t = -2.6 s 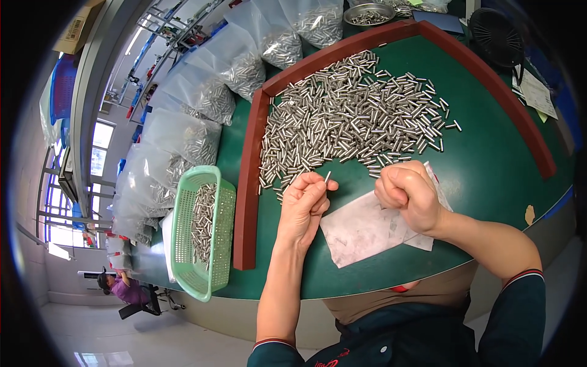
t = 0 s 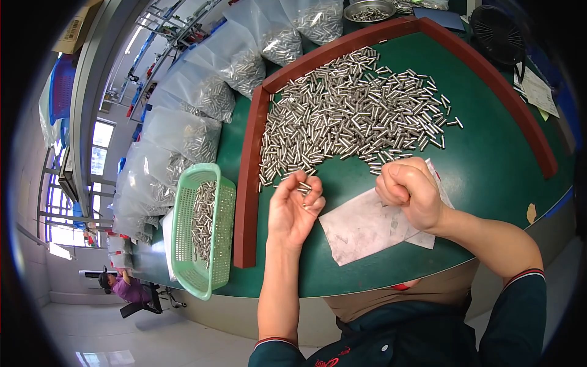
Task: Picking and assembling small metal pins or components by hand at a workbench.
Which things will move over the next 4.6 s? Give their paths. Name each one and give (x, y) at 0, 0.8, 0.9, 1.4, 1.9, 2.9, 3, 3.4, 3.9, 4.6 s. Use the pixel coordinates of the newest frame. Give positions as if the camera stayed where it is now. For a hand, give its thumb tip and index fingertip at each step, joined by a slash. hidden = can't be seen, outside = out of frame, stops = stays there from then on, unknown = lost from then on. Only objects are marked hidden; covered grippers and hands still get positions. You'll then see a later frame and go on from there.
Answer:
small steel pin: hidden (316, 174) (314, 174) (327, 183) (338, 188) (371, 209) (371, 209) (372, 208) (358, 203) (337, 193)
left hand: (288, 174)/(298, 180) (307, 170)/(308, 175) (306, 176)/(308, 178) (329, 187)/(328, 181) (342, 193)/(339, 189) (366, 212)/(361, 212) unknown

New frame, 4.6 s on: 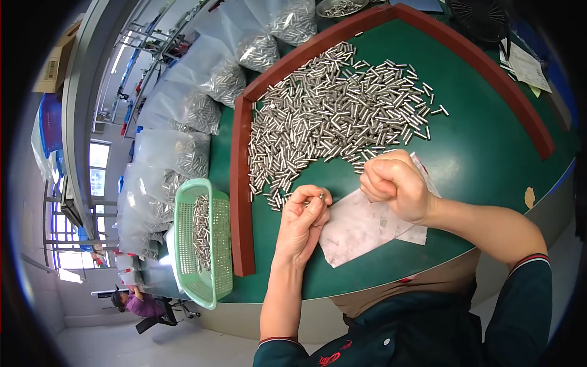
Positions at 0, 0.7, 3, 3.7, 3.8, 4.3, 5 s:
small steel pin: (322, 196) (319, 192) (360, 207) (360, 207) (360, 207) (360, 208) (327, 199)
left hand: (316, 199)/(317, 195) (309, 191)/(320, 181) (355, 212)/(349, 213) unknown
right hand: (372, 166)/(395, 190) (372, 164)/(398, 187) (372, 170)/(393, 198) (370, 176)/(393, 197) (370, 175)/(394, 196) (371, 180)/(391, 200) (364, 189)/(386, 208)

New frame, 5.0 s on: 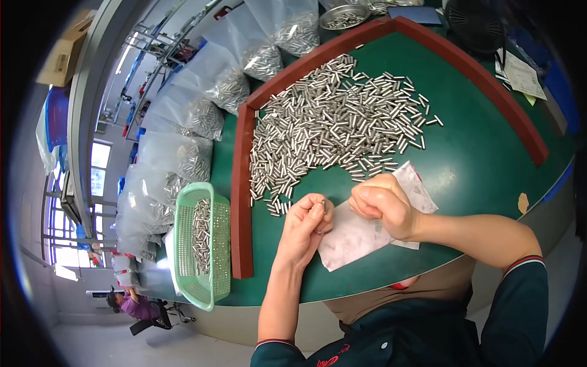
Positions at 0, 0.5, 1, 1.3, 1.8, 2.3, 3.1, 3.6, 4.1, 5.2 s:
small steel pin: hidden hidden hidden hidden hidden hidden (316, 198) (307, 198) (300, 199) hidden
left hand: (319, 203)/(325, 207) (310, 197)/(321, 195) (306, 194)/(322, 191) (306, 194)/(317, 195) (253, 194)/(266, 192) (294, 201)/(286, 205) (309, 201)/(312, 197) (299, 195)/(311, 193) (288, 193)/(305, 193) (237, 212)/(237, 207)

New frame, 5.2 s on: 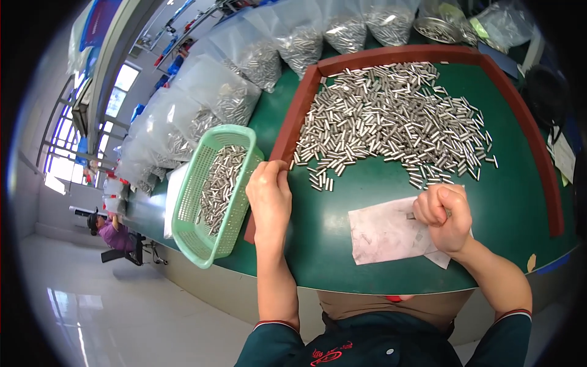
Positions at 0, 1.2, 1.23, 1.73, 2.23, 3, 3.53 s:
left hand: (278, 172)/(280, 168) (281, 119)/(283, 111) (274, 117)/(276, 110) (248, 143)/(245, 137) (320, 185)/(330, 178) (359, 186)/(358, 186) (369, 182)/(370, 176)
right hand: (437, 192)/(444, 219) (451, 175)/(455, 206) (450, 174)/(454, 205) (446, 176)/(450, 207) (441, 182)/(446, 214) (436, 185)/(442, 212) (435, 182)/(441, 212)

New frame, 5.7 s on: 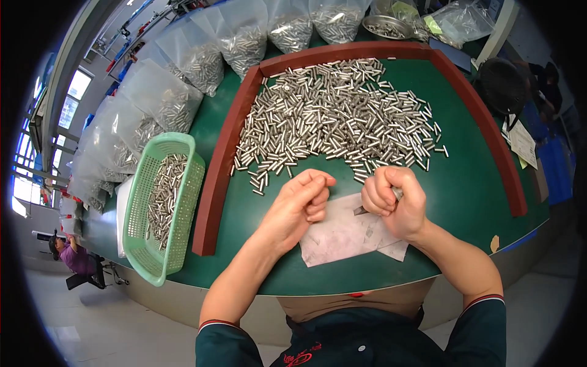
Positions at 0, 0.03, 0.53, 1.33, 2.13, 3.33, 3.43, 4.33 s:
small steel pin: hidden hidden (349, 216) (348, 216) (348, 216) (335, 195) (337, 195) (346, 216)
left hand: (321, 183)/(330, 187) (329, 189)/(336, 192) (342, 222)/(337, 218) (340, 220)/(336, 219) (340, 221)/(335, 220) (337, 201)/(337, 191) (337, 202)/(338, 192) (338, 222)/(335, 217)
right hand: (386, 170)/(394, 201) (387, 169)/(395, 200) (398, 173)/(402, 205) (394, 176)/(398, 208) (394, 175)/(398, 207) (386, 184)/(393, 215) stops

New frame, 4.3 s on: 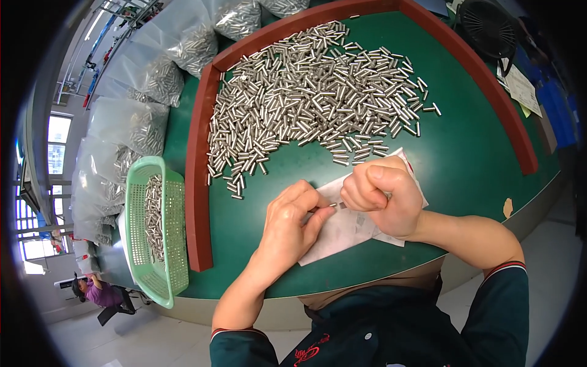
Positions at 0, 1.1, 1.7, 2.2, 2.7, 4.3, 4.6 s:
small steel pin: (333, 206) hidden (316, 191) (301, 179) (297, 175) hidden hidden
left hand: (326, 213)/(320, 209) (326, 209)/(318, 209) (313, 196)/(309, 188) (302, 188)/(299, 176) (292, 180)/(295, 170) (270, 171)/(258, 175) (272, 174)/(274, 167)
right hand: (368, 170)/(386, 202) (333, 190)/(360, 214) (358, 176)/(381, 201) (361, 175)/(381, 199) unknown

